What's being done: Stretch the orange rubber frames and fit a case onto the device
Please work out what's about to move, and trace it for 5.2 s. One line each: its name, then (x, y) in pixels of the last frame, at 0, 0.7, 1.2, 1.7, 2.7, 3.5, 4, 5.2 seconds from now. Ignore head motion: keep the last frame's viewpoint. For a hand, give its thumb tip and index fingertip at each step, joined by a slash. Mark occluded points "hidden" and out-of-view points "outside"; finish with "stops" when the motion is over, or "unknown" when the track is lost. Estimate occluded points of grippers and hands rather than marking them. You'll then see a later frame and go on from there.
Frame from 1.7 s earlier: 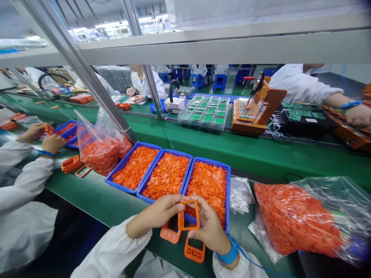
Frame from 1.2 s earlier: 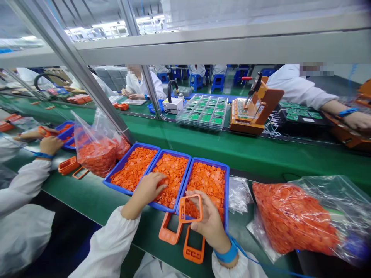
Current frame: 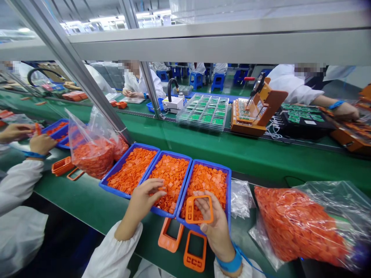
orange rubber frame: (199, 209) (199, 212) (201, 217) (203, 223) (220, 200) (218, 200) (215, 201) (212, 214)
left hand: (165, 189)/(164, 187) (173, 202)/(176, 200) (198, 228)/(194, 229) (199, 227)/(196, 233) (193, 193)/(190, 195) (192, 196)/(189, 197) unknown
right hand: (203, 226)/(205, 193) (202, 227)/(204, 193) (211, 220)/(203, 193) (209, 226)/(196, 206) (233, 202)/(226, 189) (231, 201)/(225, 188) (228, 202)/(221, 188) (222, 214)/(209, 194)

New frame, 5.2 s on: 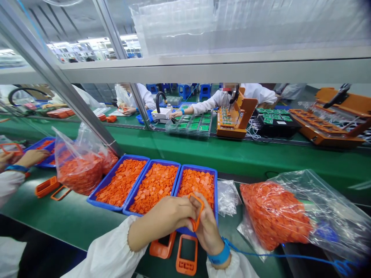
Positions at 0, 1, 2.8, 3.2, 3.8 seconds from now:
orange rubber frame: (196, 212) (195, 220) (161, 240) stops
orange rubber frame: (187, 254) (187, 254) (186, 253) (184, 241) (180, 220)
left hand: (197, 225)/(193, 225) (187, 235)/(191, 228) (190, 267)/(194, 267) unknown
right hand: (204, 209)/(195, 195) (206, 213)/(198, 200) (202, 199)/(202, 199) (198, 206)/(192, 200) (189, 220)/(183, 197)

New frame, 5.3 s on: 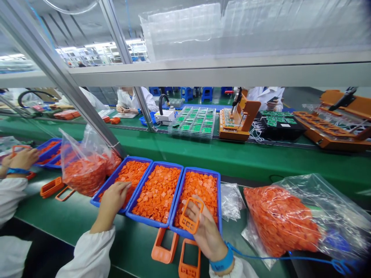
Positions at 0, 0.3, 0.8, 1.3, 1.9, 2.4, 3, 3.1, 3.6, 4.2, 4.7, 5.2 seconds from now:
orange rubber frame: (191, 215) (195, 212) (190, 216) (187, 221) (183, 225) (181, 225) (187, 217) (188, 217) (189, 220) (189, 227) (209, 207) (212, 207)
left hand: (130, 185)/(131, 185) (147, 192)/(150, 191) (174, 208)/(173, 212) (181, 210)/(182, 210) (179, 212)/(178, 222) (173, 207)/(172, 214) (162, 196)/(166, 194) (162, 194)/(165, 195) (181, 214)/(179, 222) (187, 229)/(181, 235) (182, 203)/(184, 204) (186, 205)/(184, 208)
right hand: (200, 214)/(194, 197) (203, 213)/(199, 194) (194, 232)/(197, 196) (188, 239)/(194, 203) (180, 246)/(186, 212) (177, 246)/(184, 209) (187, 232)/(192, 200) (188, 232)/(193, 200) (191, 237)/(193, 201) (192, 243)/(190, 203) (217, 213)/(213, 193) (225, 208)/(214, 191)

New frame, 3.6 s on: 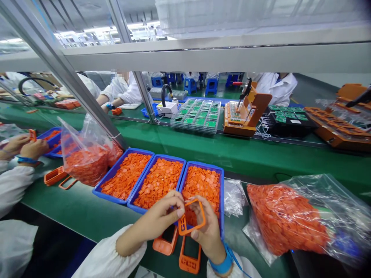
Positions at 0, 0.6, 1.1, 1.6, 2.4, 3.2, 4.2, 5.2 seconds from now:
orange rubber frame: (192, 216) (192, 223) (212, 204) (215, 204) (208, 212) (202, 216) (199, 215) (180, 234)
left hand: (184, 210)/(181, 217) (190, 225)/(183, 230) (185, 198)/(187, 198) (188, 199)/(186, 202) (193, 204)/(187, 210) (191, 211)/(196, 205) (193, 203)/(190, 205) (171, 254)/(180, 251)
right hand: (194, 234)/(196, 197) (196, 240)/(193, 199) (221, 211)/(217, 189) (230, 205)/(218, 187) (204, 222)/(220, 203) (193, 229)/(211, 216) (192, 223)/(205, 226) (195, 231)/(185, 198)

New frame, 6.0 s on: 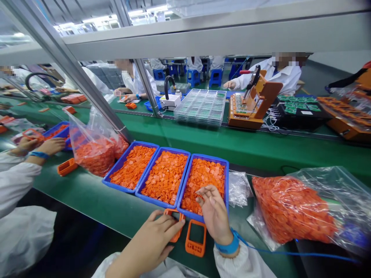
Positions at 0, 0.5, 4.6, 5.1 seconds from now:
orange rubber frame: (173, 224) (176, 220) (127, 91) (127, 91)
left hand: (173, 244)/(187, 225) (175, 233)/(186, 228) unknown

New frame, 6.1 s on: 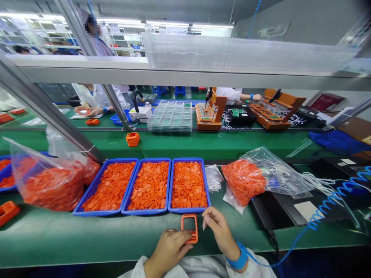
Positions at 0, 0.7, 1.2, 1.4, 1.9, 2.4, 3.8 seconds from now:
orange rubber frame: (189, 229) (192, 195) (188, 172) (187, 178) (192, 193) (189, 196) hidden
left hand: (192, 244)/(193, 238) (123, 186)/(122, 182) (116, 187)/(115, 187) (142, 184)/(144, 195) (176, 188)/(181, 194) (187, 195)/(186, 198) (149, 188)/(150, 187)
right hand: (204, 214)/(202, 218) (201, 181)/(190, 173) (198, 156)/(186, 151) (198, 168)/(187, 160) (201, 182)/(192, 175) (199, 183)/(186, 179) unknown

